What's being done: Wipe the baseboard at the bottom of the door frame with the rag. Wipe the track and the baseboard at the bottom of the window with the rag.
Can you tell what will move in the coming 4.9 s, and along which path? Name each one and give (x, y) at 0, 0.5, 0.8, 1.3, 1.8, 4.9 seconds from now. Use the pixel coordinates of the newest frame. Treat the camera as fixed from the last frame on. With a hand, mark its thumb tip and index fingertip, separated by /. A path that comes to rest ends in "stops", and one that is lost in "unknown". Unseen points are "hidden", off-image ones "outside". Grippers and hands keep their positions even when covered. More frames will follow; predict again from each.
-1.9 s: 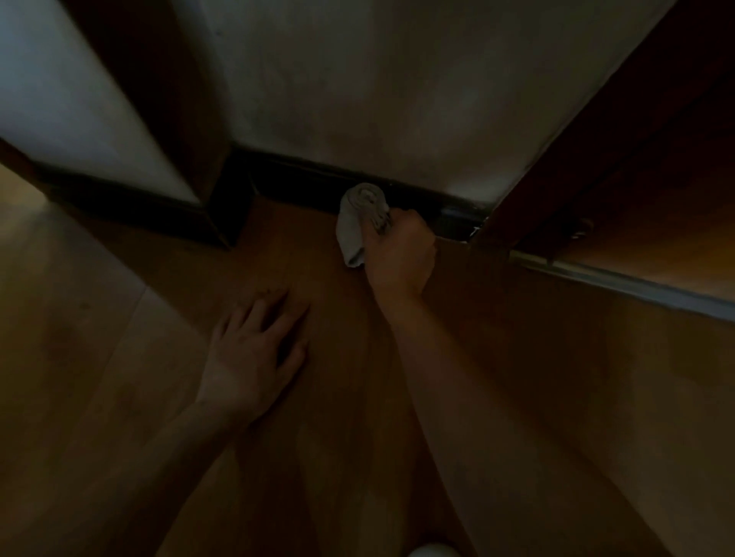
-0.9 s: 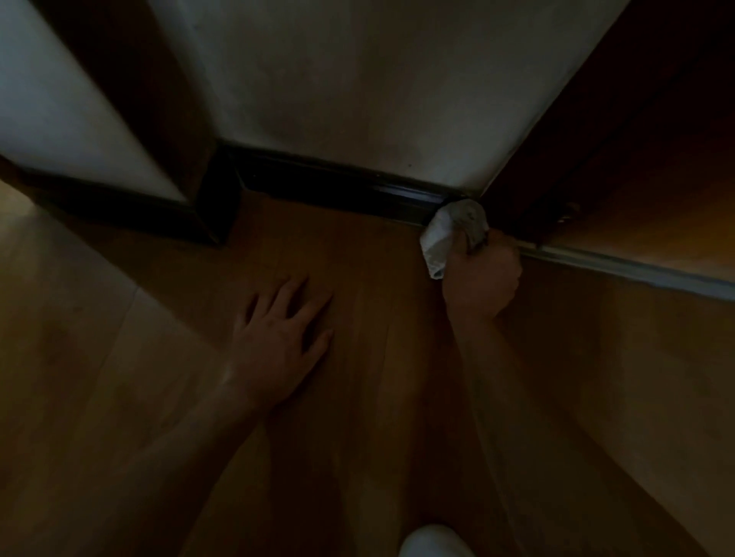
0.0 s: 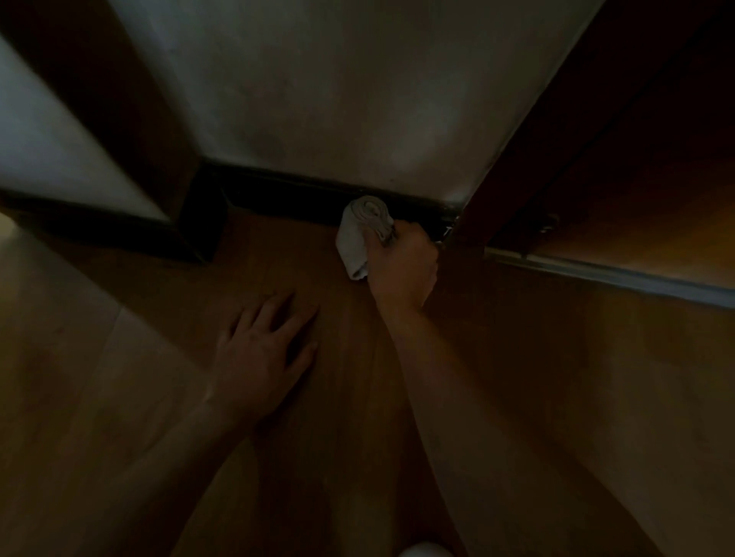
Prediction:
folded grey rag: (363, 233) (418, 243) (431, 246) (405, 240) (518, 222) outside
left hand: (315, 344)/(312, 310) (318, 346)/(313, 312) (316, 347)/(312, 311) (321, 348)/(313, 311) (418, 280)/(421, 236) outside
right hand: (368, 225)/(380, 242) (434, 239)/(442, 250) (446, 242)/(456, 256) (417, 239)/(425, 250) (539, 215)/(546, 227) outside

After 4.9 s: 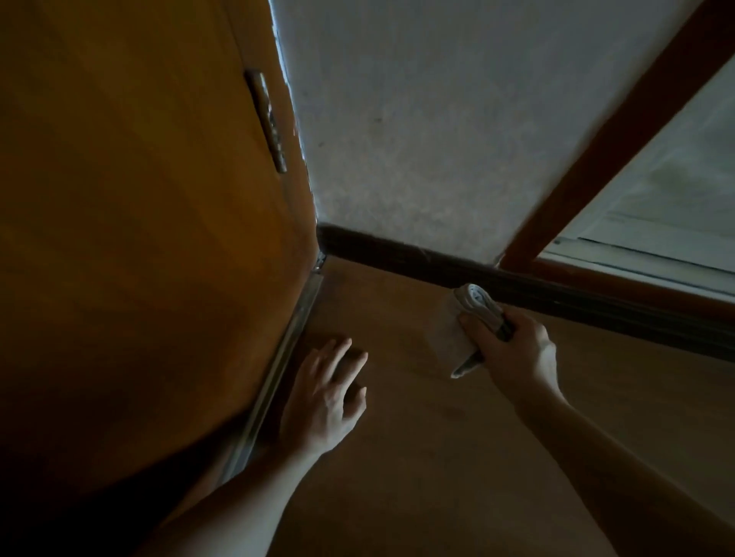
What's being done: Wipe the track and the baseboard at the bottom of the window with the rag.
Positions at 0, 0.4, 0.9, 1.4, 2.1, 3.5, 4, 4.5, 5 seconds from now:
folded grey rag: (464, 326) (387, 293) (334, 261) (361, 270) (393, 282) (351, 268) (404, 283) (440, 293) (460, 298)
right hand: (467, 317)/(478, 320) (390, 287)/(404, 296) (336, 257)/(346, 264) (371, 264)/(378, 274) (402, 273)/(411, 289) (360, 259)/(368, 271) (413, 275)/(418, 291) (450, 285)/(455, 300) (468, 289)/(473, 300)

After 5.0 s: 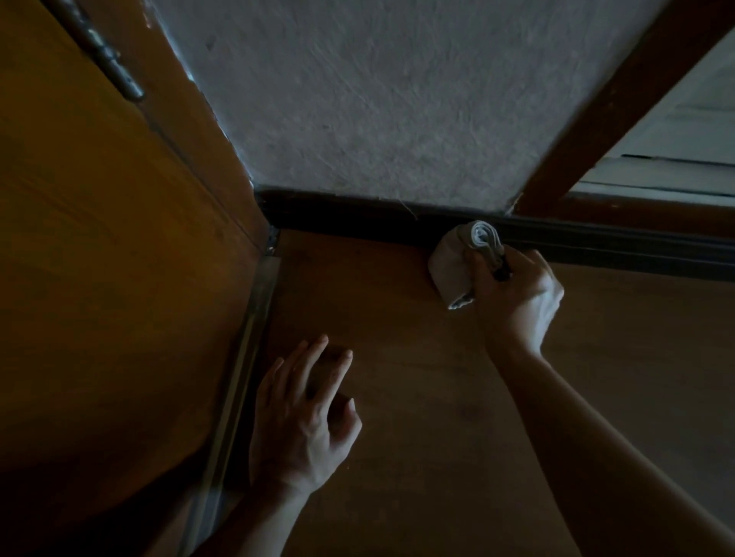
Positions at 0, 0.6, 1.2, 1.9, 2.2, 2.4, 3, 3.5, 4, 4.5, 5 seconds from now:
folded grey rag: (464, 262) (424, 257) (385, 252) (460, 262) (471, 264) (489, 265) (470, 262) (571, 275) (580, 276) (541, 271) (485, 264)
left hand: (349, 403)/(343, 355) (355, 409)/(347, 355) (372, 415)/(362, 351) (450, 419)/(443, 341) (457, 424)/(447, 353) (461, 424)/(449, 347) (483, 402)/(482, 334) (502, 406)/(488, 336) (499, 407)/(484, 340) (491, 404)/(479, 345) (488, 404)/(481, 345)
right hand: (475, 249)/(482, 261) (437, 245)/(450, 264) (402, 240)/(413, 258) (477, 252)/(485, 257) (490, 254)/(496, 256) (509, 253)/(515, 265) (486, 252)/(493, 254) (589, 268)/(596, 278) (597, 269)/(604, 277) (556, 263)/(562, 266) (499, 252)/(506, 257)

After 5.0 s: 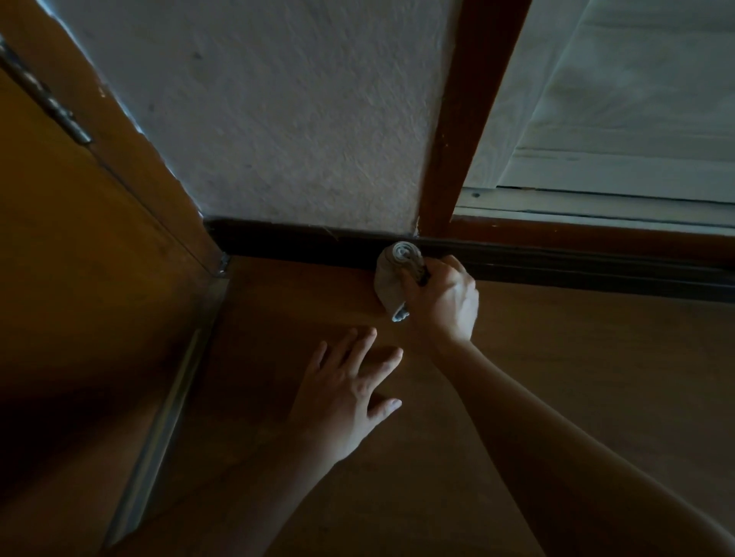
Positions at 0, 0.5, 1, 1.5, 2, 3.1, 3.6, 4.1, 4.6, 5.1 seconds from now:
folded grey rag: (397, 278) (464, 286) (491, 289) (503, 290) (526, 290) (547, 292) (574, 294) (634, 300) (616, 299) (555, 293)
left hand: (400, 401)/(400, 351) (397, 401)/(394, 352) (400, 399)/(395, 352) (439, 404)/(447, 347) (513, 412)/(498, 355) (524, 385)/(502, 347) (536, 377)/(513, 342) (545, 375)/(517, 341) (534, 384)/(510, 345) (508, 387)/(489, 345)
right hand: (407, 267)/(417, 272) (477, 278)/(486, 290) (505, 280)/(511, 293) (515, 282)/(525, 293) (540, 283)/(546, 291) (562, 284)/(568, 287) (590, 285)/(596, 293) (655, 290)/(658, 305) (635, 290)/(638, 306) (568, 285)/(576, 303)

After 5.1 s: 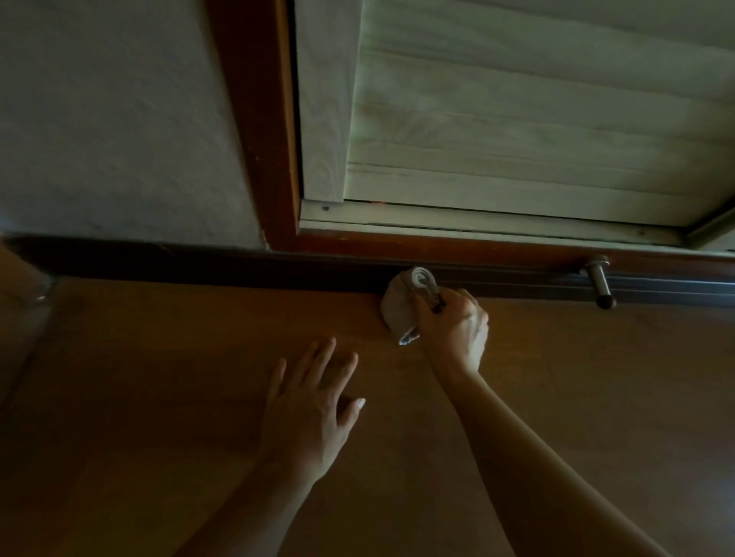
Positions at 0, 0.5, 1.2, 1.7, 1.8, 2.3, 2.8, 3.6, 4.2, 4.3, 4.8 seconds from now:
folded grey rag: (408, 302) (352, 298) (502, 304) (475, 303) (487, 304) (522, 307) (547, 307) (496, 307) (509, 308) (513, 307) (554, 307)
left hand: (362, 400)/(351, 358) (360, 402)/(350, 364) (401, 386)/(383, 356) (423, 390)/(402, 338) (427, 392)/(405, 336) (447, 387)/(431, 331) (451, 384)/(431, 335) (447, 386)/(431, 330) (495, 382)/(475, 332) (509, 378)/(485, 328) (537, 393)/(508, 327)
right hand: (417, 294)/(426, 311) (360, 291)/(373, 296) (518, 300)/(521, 305) (486, 295)/(491, 299) (504, 298)/(505, 307) (537, 299)/(542, 306) (562, 296)/(575, 305) (510, 299)/(524, 299) (520, 299)/(529, 301) (522, 299)/(532, 301) (561, 298)/(581, 304)

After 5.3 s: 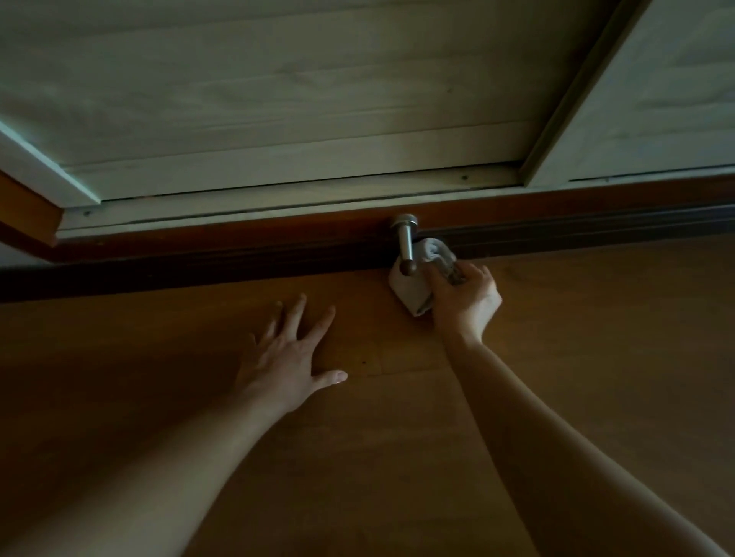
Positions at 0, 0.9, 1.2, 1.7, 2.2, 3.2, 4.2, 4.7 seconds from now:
folded grey rag: (421, 274) (439, 277) (449, 281) (423, 275) (467, 268) (511, 262) (477, 266) (430, 271)
left hand: (348, 371)/(331, 303) (370, 357)/(366, 322) (375, 359)/(368, 322) (379, 358)/(370, 320) (383, 357)/(373, 316) (395, 355)/(381, 307) (410, 354)/(392, 311) (400, 363)/(386, 319)
right hand: (430, 266)/(443, 268) (444, 264)/(453, 266) (454, 265)/(466, 271) (429, 265)/(439, 269) (478, 261)/(488, 272) (527, 256)/(538, 261) (490, 256)/(496, 262) (442, 261)/(449, 264)

